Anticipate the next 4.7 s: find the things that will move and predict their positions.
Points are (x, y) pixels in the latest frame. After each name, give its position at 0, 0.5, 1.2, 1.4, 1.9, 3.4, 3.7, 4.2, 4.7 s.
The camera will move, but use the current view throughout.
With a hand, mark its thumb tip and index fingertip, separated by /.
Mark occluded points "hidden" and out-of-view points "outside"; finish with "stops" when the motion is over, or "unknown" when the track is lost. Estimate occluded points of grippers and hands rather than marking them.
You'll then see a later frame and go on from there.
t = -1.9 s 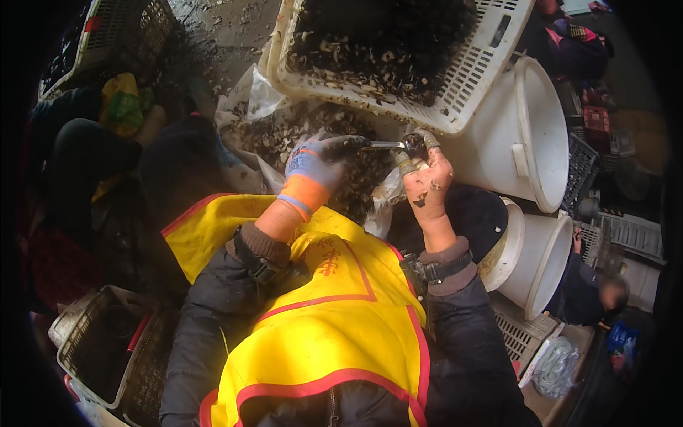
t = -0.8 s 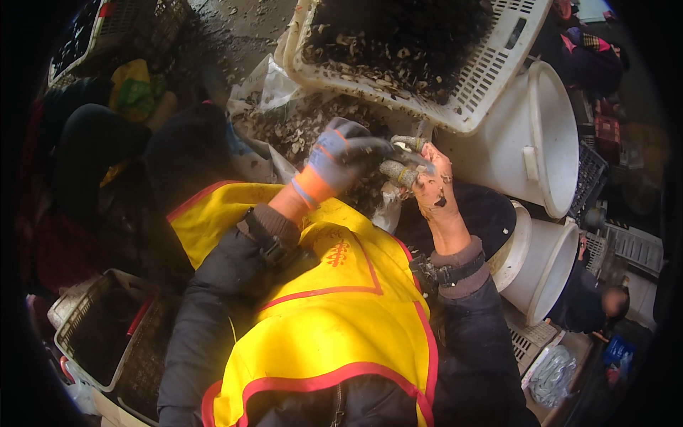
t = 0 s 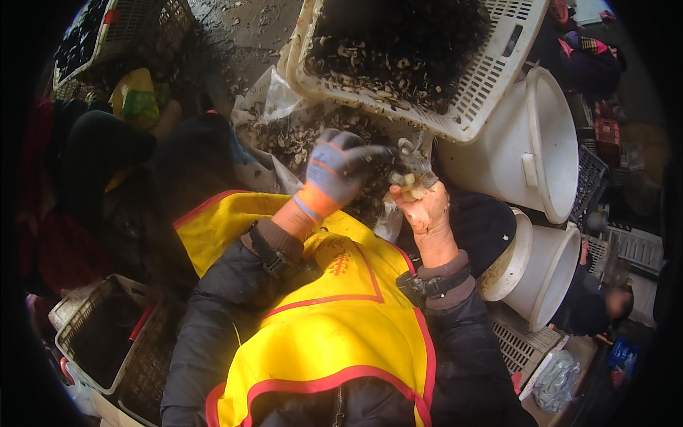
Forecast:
small metal peeling knife: (403, 159) (376, 134) (388, 145) (397, 152) (395, 145) (398, 154) (366, 146) (363, 128) (349, 102)
water chestnut: (407, 174) (404, 159) (390, 162) (396, 162) (397, 157) (390, 158) (494, 187) hidden hidden
peeled water chestnut: (413, 192) (411, 192) (402, 191) (405, 187) (405, 185) (396, 189) (492, 211) hidden hidden
left hand: (362, 161)/(376, 146) (361, 150)/(367, 132) (364, 160)/(376, 143) (365, 159)/(378, 144) (369, 158)/(379, 144) (359, 157)/(369, 141) (345, 157)/(346, 148) (343, 141)/(346, 129) (330, 123)/(331, 111)
right hand: (420, 162)/(407, 154) (415, 163)/(403, 154) (412, 165)/(402, 155) (417, 162)/(408, 151) (412, 161)/(405, 146) (404, 165)/(397, 151) (510, 197)/(506, 182) (527, 210)/(530, 193) (371, 89)/(392, 83)

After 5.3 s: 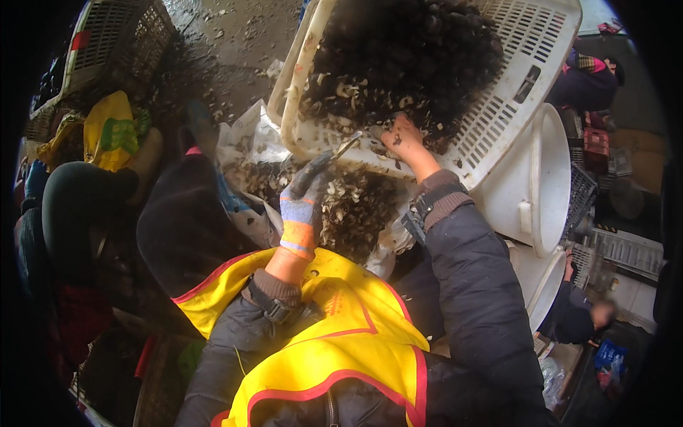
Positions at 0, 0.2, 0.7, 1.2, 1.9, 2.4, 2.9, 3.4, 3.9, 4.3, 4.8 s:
small metal peeling knife: (341, 148) (343, 145) (327, 151) (357, 176) (381, 207) (386, 206) (403, 223) (376, 191) (412, 238) (359, 179) (391, 232)
water chestnut: hidden (384, 130) (368, 166) (376, 194) (386, 231) (418, 233) (416, 234) (414, 240) (409, 243) (411, 245) (414, 252)
left hand: (323, 174)/(325, 158) (323, 172)/(325, 156) (319, 167)/(323, 152) (345, 207)/(347, 192) (369, 231)/(378, 209) (357, 215)/(364, 198) (371, 232)/(380, 217) (347, 200)/(352, 188) (374, 233)/(388, 227) (336, 196)/(341, 179) (357, 229)/(372, 215)
right hand: (380, 135)/(392, 121) (380, 138)/(388, 119) (360, 183)/(358, 159) (361, 233)/(361, 218) (365, 251)/(367, 224) (408, 240)/(405, 226) (397, 249)/(403, 227) (401, 255)/(408, 231) (388, 265)/(401, 234) (394, 263)/(408, 229) (407, 269)/(405, 237)

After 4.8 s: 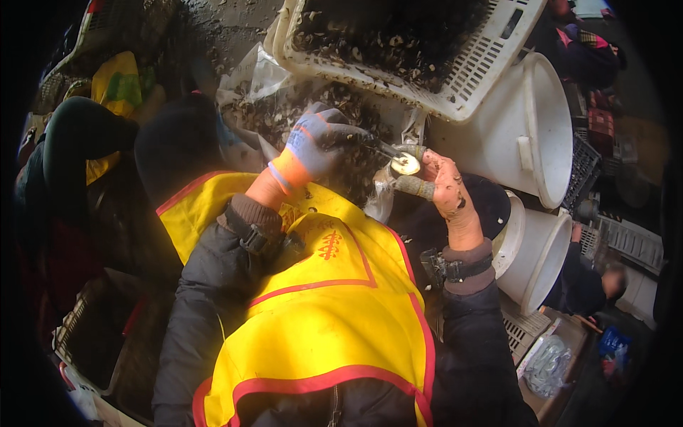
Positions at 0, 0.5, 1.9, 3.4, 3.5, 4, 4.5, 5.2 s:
small metal peeling knife: (382, 148) (394, 133) (381, 140) (362, 109) (401, 154) (381, 123) (364, 108) (380, 113)
water chestnut: (406, 163) (389, 159) (412, 150) (396, 153) (402, 144) (396, 149) (393, 140) (392, 136)
left hand: (347, 145)/(361, 130) (379, 148)/(380, 141) (350, 148)/(356, 134) (343, 130)/(356, 114) (355, 151)/(372, 143) (347, 134)/(361, 115) (342, 128)/(349, 107) (353, 131)/(363, 113)
right hand: (399, 180)/(396, 150) (373, 167)/(382, 152) (388, 160)/(402, 159) (376, 168)/(388, 137) (385, 161)/(396, 132) (412, 146)/(398, 130) (408, 145)/(402, 134) (404, 140)/(395, 124)

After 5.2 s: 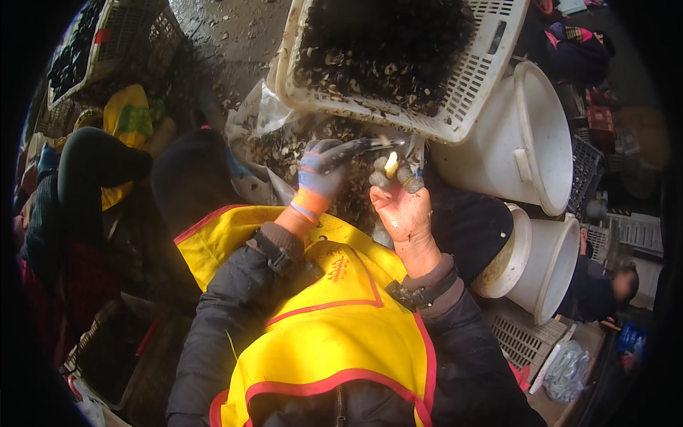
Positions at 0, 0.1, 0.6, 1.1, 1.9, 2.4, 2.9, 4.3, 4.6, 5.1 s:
small metal peeling knife: (379, 143) (400, 164) (390, 160) (375, 152) (382, 148) (385, 146) (376, 145) (393, 159) (379, 153) (361, 167)
water chestnut: (392, 163) (390, 174) (388, 174) (389, 168) (386, 166) (389, 161) (381, 163) (389, 170) (385, 169) (380, 176)
left hand: (355, 161)/(363, 144) (356, 165)/(369, 151) (350, 165)/(366, 152) (349, 166)/(361, 148) (355, 164)/(365, 145) (355, 165)/(368, 146) (352, 163)/(360, 142) (359, 171)/(367, 153) (357, 170)/(364, 153) (346, 167)/(350, 156)
right hand: (403, 167)/(394, 152) (402, 166)/(396, 151) (403, 174)/(396, 155) (406, 169)/(398, 158) (399, 169)/(390, 158) (398, 168)/(390, 156) (388, 171)/(387, 156) (412, 171)/(399, 159) (405, 173)/(396, 161) (389, 176)/(390, 152)

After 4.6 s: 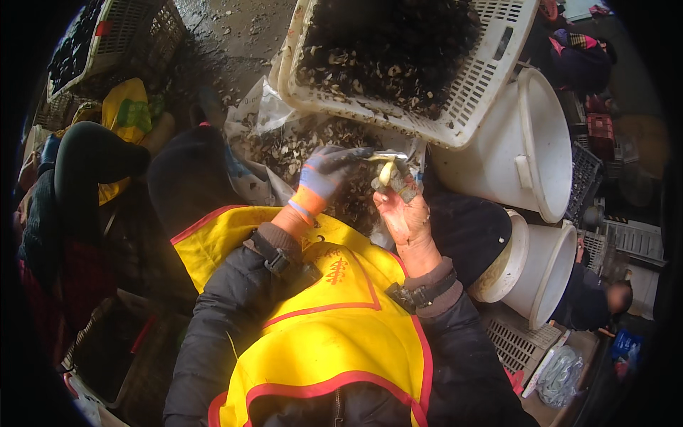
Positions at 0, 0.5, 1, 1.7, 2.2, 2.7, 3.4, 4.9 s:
small metal peeling knife: (381, 156) (362, 169) (344, 134) (349, 126) (354, 145) (361, 144) (366, 145) (349, 127)
water chestnut: hidden hidden hidden hidden (393, 96) (406, 134) (387, 137) hidden
left hand: (358, 172)/(365, 155) (346, 168)/(351, 157) (332, 149)/(335, 138) (333, 143)/(337, 133) (341, 158)/(342, 148) (341, 160)/(351, 153) (349, 163)/(364, 157) (333, 148)/(338, 139)
right hand: (406, 177)/(398, 165) (390, 179)/(392, 155) (403, 102)/(395, 92) (395, 87)/(388, 72) (400, 100)/(392, 84) (396, 143)/(393, 128) (384, 141)/(375, 139) (367, 51)/(377, 45)

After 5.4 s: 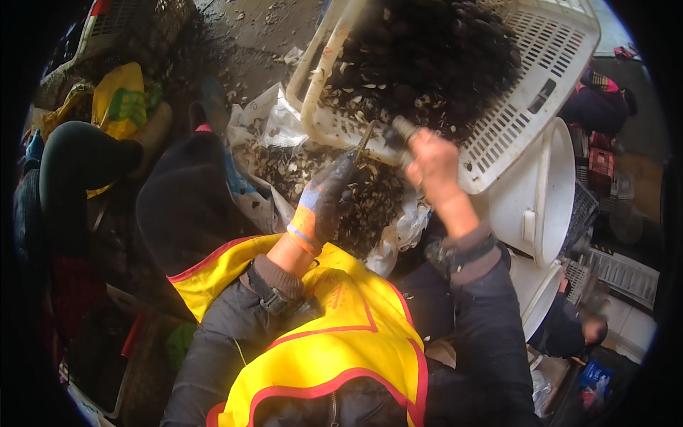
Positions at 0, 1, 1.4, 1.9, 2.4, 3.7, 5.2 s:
small metal peeling knife: (363, 142) (405, 213) (402, 216) (416, 227) (418, 208) (394, 212) (418, 230)
water chestnut: (394, 139) (419, 228) (407, 228) (417, 237) (405, 232) (421, 222) (414, 239)
left hand: (354, 179)/(360, 164) (369, 211)/(380, 200) (372, 216)/(380, 206) (378, 224)/(392, 213) (398, 227)/(402, 205) (370, 221)/(376, 205) (373, 222)/(392, 212)
right hand: (400, 154)/(398, 127) (407, 234)/(409, 217) (401, 241)/(399, 230) (401, 254)/(410, 228) (387, 238)/(401, 215) (424, 232)/(428, 225) (430, 226)/(420, 213)

